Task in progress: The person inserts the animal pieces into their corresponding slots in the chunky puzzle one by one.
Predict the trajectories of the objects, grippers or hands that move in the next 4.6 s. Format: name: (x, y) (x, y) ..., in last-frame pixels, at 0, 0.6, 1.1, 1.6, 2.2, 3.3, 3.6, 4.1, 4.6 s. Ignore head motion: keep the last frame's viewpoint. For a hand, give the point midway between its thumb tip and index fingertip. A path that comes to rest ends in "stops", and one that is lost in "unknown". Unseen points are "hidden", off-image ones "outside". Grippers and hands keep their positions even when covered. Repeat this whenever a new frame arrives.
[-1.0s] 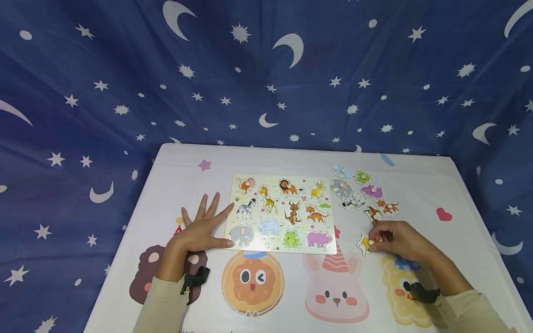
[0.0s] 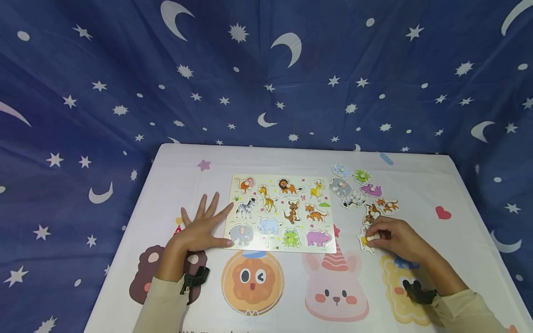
yellow deer puzzle piece: (365, 240) (360, 229) (343, 212) (331, 204) (320, 196) (316, 190) stops
right hand: (366, 241) (361, 231) (344, 214) (334, 205) (323, 199) (315, 191) (315, 192) (316, 191) (328, 186)

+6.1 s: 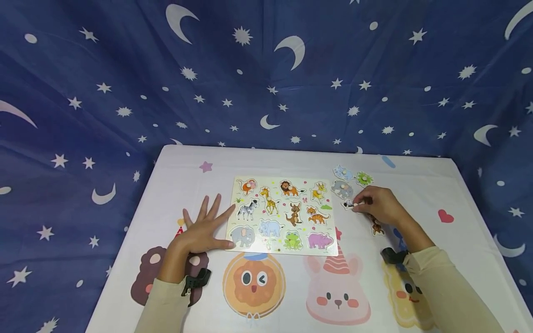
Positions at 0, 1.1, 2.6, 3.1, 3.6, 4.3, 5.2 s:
zebra puzzle piece: (351, 203) (351, 215) (327, 210) (291, 212) (269, 208) (249, 210) (245, 212)
right hand: (353, 206) (349, 211) (328, 206) (293, 207) (270, 205) (251, 205) (246, 208)

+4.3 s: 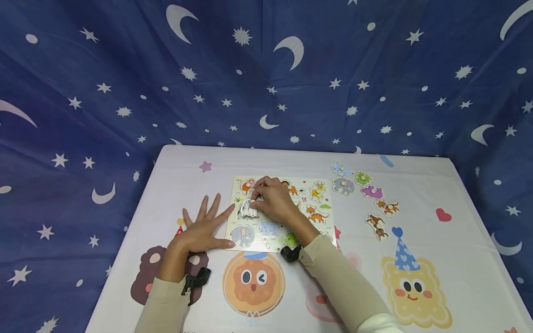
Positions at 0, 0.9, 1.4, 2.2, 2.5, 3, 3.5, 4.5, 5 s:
right hand: (251, 204) (246, 207) (246, 208) (254, 200) (278, 188) (326, 186) (363, 202) (376, 225) (374, 224)

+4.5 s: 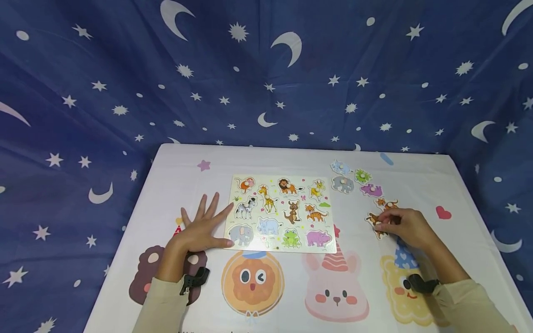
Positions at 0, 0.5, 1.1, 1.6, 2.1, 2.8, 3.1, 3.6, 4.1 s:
brown kangaroo puzzle piece: (376, 224) (368, 221) (367, 223) (367, 222) (358, 219) (315, 211) (299, 211) (291, 211) (292, 212)
right hand: (376, 223) (373, 222) (370, 221) (367, 221) (358, 218) (316, 211) (302, 210) (290, 211) (290, 212)

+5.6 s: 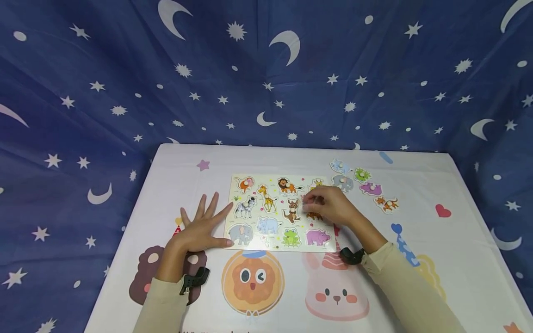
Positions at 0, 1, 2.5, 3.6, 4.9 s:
orange tiger puzzle piece: (387, 203) (387, 203) (376, 209) (326, 212) (314, 213)
right hand: (303, 206) (377, 194) (378, 208) (330, 214) (316, 216)

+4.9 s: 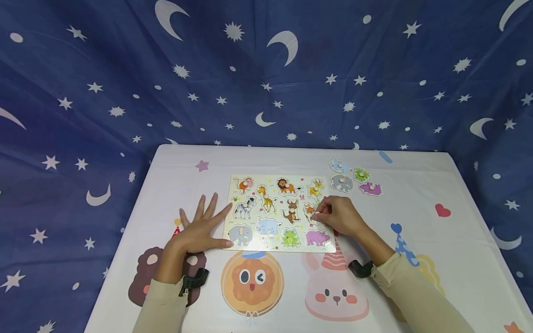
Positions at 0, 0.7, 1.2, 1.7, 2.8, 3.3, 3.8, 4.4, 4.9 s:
right hand: (315, 216) (315, 215) (314, 216) (314, 214) (313, 215) (313, 214) (319, 206) (346, 192) (361, 182)

